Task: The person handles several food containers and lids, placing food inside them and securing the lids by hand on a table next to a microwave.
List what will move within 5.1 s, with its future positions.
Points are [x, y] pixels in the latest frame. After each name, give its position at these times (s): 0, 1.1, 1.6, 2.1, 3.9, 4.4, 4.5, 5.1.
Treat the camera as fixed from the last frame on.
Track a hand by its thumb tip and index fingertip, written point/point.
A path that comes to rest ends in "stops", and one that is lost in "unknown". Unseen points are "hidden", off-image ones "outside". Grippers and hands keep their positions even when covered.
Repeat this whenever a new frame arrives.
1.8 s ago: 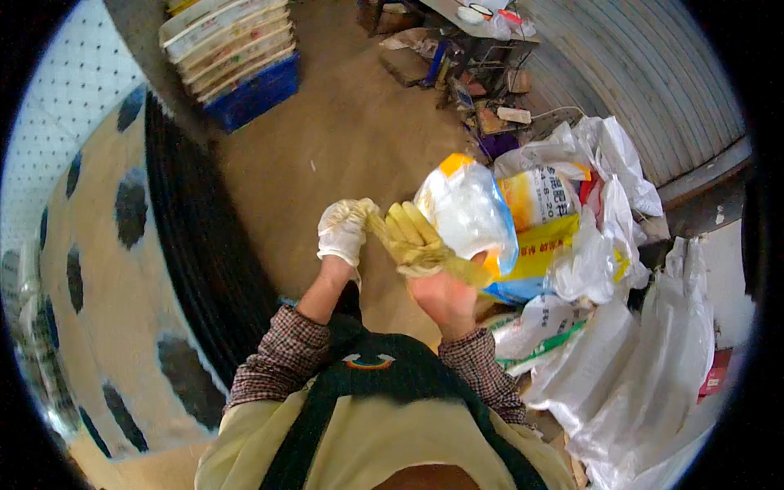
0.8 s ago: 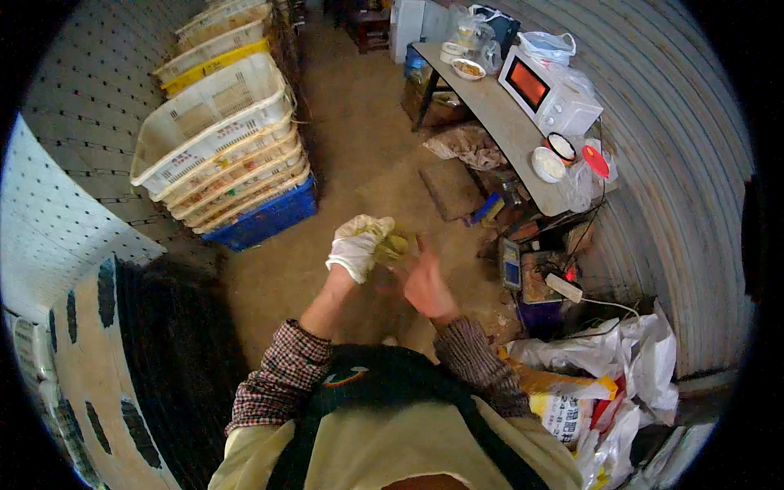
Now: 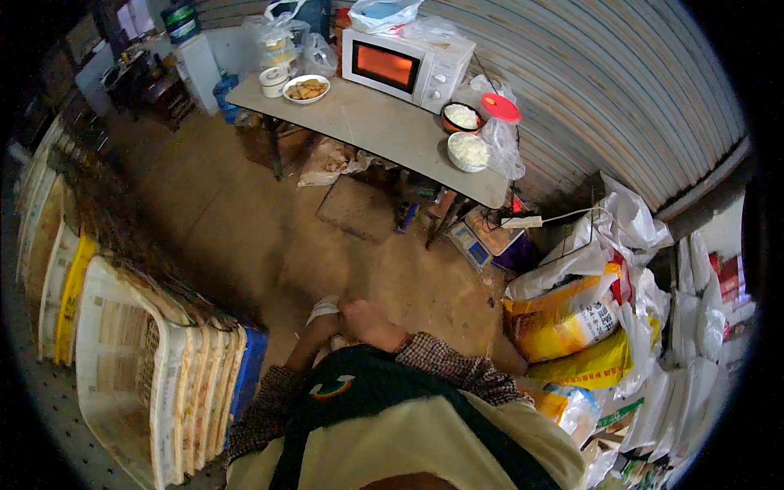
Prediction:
yellow rubber gloves: hidden hidden [368, 284] [370, 286] [376, 290] [421, 214] [406, 218] hidden
left hand: [349, 312]/[344, 313] [333, 286]/[324, 266] [337, 278]/[339, 265] [337, 274]/[341, 263] [344, 263]/[348, 242] [337, 317]/[344, 308] [340, 321]/[345, 313] [335, 300]/[331, 295]
right hand: [344, 320]/[346, 312] [325, 273]/[322, 273] [351, 249]/[354, 254] [350, 257]/[349, 269] [354, 264]/[347, 260] [426, 200]/[420, 194] [415, 203]/[410, 195] [354, 329]/[338, 319]

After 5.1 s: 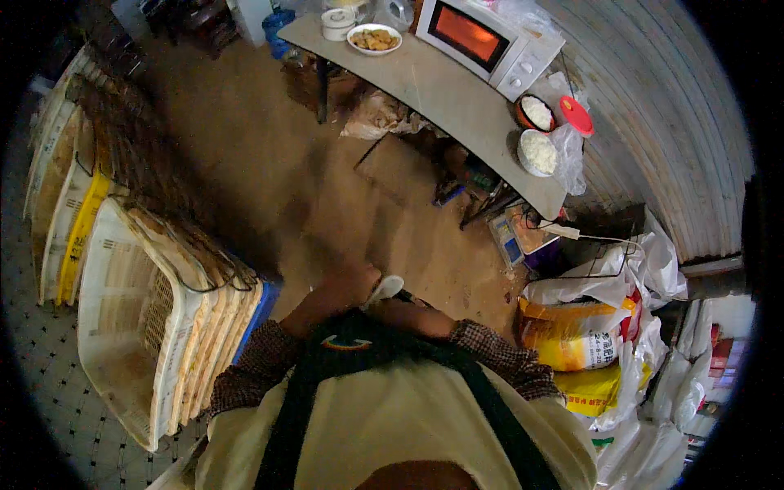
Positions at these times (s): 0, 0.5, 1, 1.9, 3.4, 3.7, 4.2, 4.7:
blue rectangular lid: outside outside outside outside [575, 17] [542, 25] [530, 18] [530, 18]
left hand: [376, 289]/[372, 281] [366, 234]/[371, 225] [387, 154]/[387, 152] outside outside outside outside outside
right hand: [390, 323]/[374, 308] [371, 262]/[357, 251] [414, 152]/[398, 148] outside [581, 40]/[584, 37] [548, 43]/[547, 41] outside [501, 5]/[505, 12]

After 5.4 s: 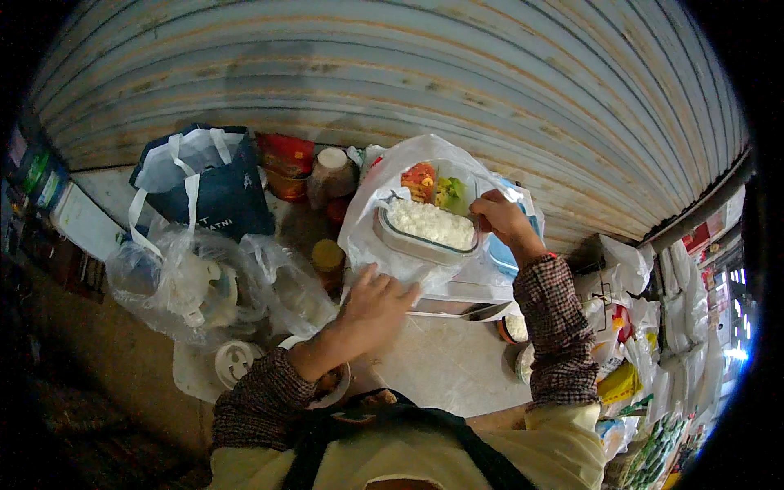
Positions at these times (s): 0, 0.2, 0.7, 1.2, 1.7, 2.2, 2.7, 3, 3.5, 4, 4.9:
glass divided lunch box with food: [429, 212] [456, 236] [493, 378] [480, 395] [480, 380] stops
white plastic bag with red print: [419, 214] [407, 188] [426, 187] [423, 203] stops
white bowl of rice: [526, 363] [526, 363] [526, 363] [526, 363] [526, 363] [536, 354] stops
small crumpled clear plastic bag: [559, 326] [559, 326] [559, 326] [559, 326] [559, 326] [559, 326] [559, 326] [559, 326] [552, 312] [563, 236] [551, 257]
left hand: [400, 309]/[413, 287] [392, 281]/[405, 260] [431, 286]/[452, 271] [430, 315]/[446, 292] [424, 368]/[438, 353] [411, 385]/[419, 372] [405, 389]/[410, 377] [391, 407]/[395, 393] [378, 438]/[379, 424] [375, 438]/[374, 424] [324, 426]/[320, 419]
right hand: [474, 203]/[475, 209] [499, 238]/[496, 242] [515, 390]/[515, 391] [486, 408]/[488, 412] [484, 389]/[481, 393] [529, 372]/[514, 370] [509, 381]/[499, 381] [533, 372]/[527, 374] [544, 320]/[553, 314] [553, 251]/[559, 236] [463, 381]/[460, 375]

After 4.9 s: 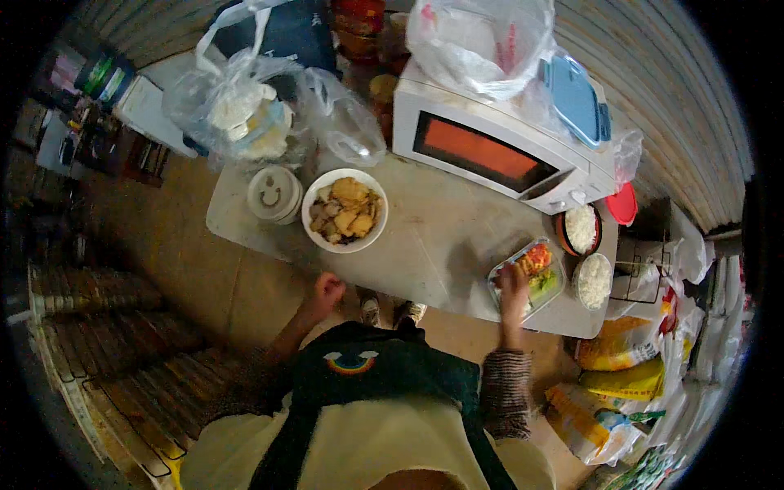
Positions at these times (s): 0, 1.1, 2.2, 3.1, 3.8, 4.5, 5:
large clear plastic bag: [239, 113] [239, 113] [239, 113] [239, 113] [239, 113] [251, 113] [247, 129]
left hand: [341, 289]/[339, 282] [292, 256]/[294, 251] [504, 226]/[504, 211] [267, 242]/[267, 239] [273, 206]/[265, 198] [227, 158]/[236, 135] [214, 175]/[217, 164]
right hand: [504, 270]/[503, 265] [433, 277]/[424, 290] [522, 298]/[515, 303] [549, 310]/[543, 316] [336, 265]/[337, 257] [244, 212]/[249, 188] [245, 170]/[263, 136]

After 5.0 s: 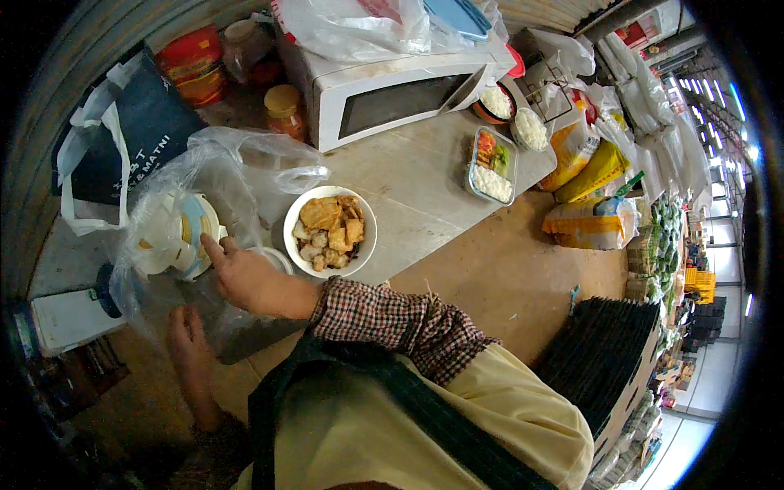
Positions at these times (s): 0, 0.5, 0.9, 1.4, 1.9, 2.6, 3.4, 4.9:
glass divided lunch box with food: [492, 167] [492, 167] [492, 167] [492, 167] [492, 167] [492, 167] [492, 167] [513, 166]
small white lidded cup: [272, 262] [272, 262] [272, 262] [272, 262] [272, 262] [265, 284] hidden [260, 278]
round cream lid with latches: [156, 236] [156, 236] [150, 237] [136, 229] [154, 237] [156, 230] stops
large clear plastic bag: [184, 245] [178, 257] [166, 254] stops
microwave door: [402, 104] [402, 104] [402, 104] [402, 104] [402, 104] [402, 104] [402, 104] [380, 113]
left hand: [197, 315]/[186, 303] [209, 317]/[166, 283] [177, 284]/[137, 266] [139, 268]/[122, 253] [160, 279]/[152, 268] [248, 324]/[244, 312] [347, 275]/[342, 268] [449, 114]/[424, 103]
right hand: [227, 281]/[212, 235] [215, 264]/[197, 212] [218, 257]/[180, 215] [197, 242]/[164, 218] [198, 258]/[165, 229] [288, 299]/[268, 253] [534, 200]/[532, 200] [518, 177]/[517, 183]

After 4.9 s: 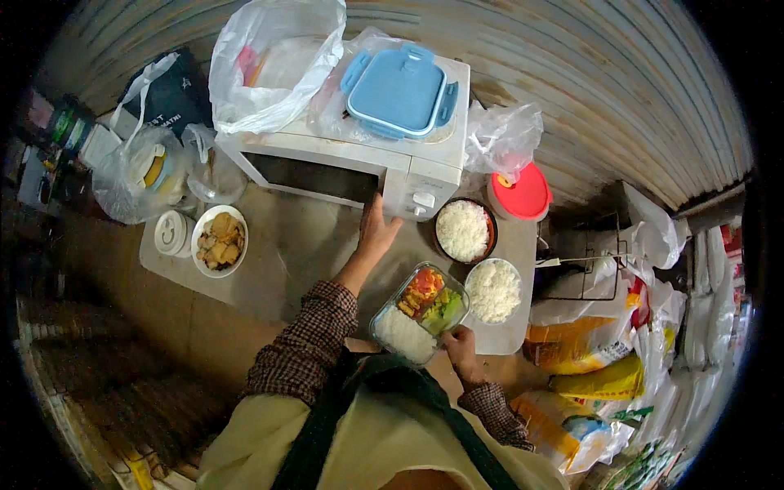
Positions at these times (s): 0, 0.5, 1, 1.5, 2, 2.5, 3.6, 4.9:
glass divided lunch box with food: [420, 312] [421, 309] [406, 310] [411, 320] [437, 349] [498, 379] [296, 149] [292, 148]
microwave door: [310, 179] [289, 202] [247, 223] [246, 232] [246, 232] [246, 232] [246, 232] [285, 201]
white bowl of rice: hidden hidden [338, 142] [338, 148] [339, 154] [404, 278] hidden [430, 287]
left hand: [398, 218]/[381, 194] [357, 281]/[343, 262] [258, 326]/[247, 314] [330, 145]/[333, 144] [335, 154]/[334, 145] [383, 294]/[384, 282] [272, 373]/[271, 363] [355, 288]/[340, 246]
right hand: [442, 330]/[440, 336] [443, 326]/[446, 329] [434, 318]/[434, 321] [435, 336]/[437, 339] [449, 380]/[445, 379] [506, 387]/[502, 385] [358, 135]/[359, 139] [398, 266]/[397, 265]

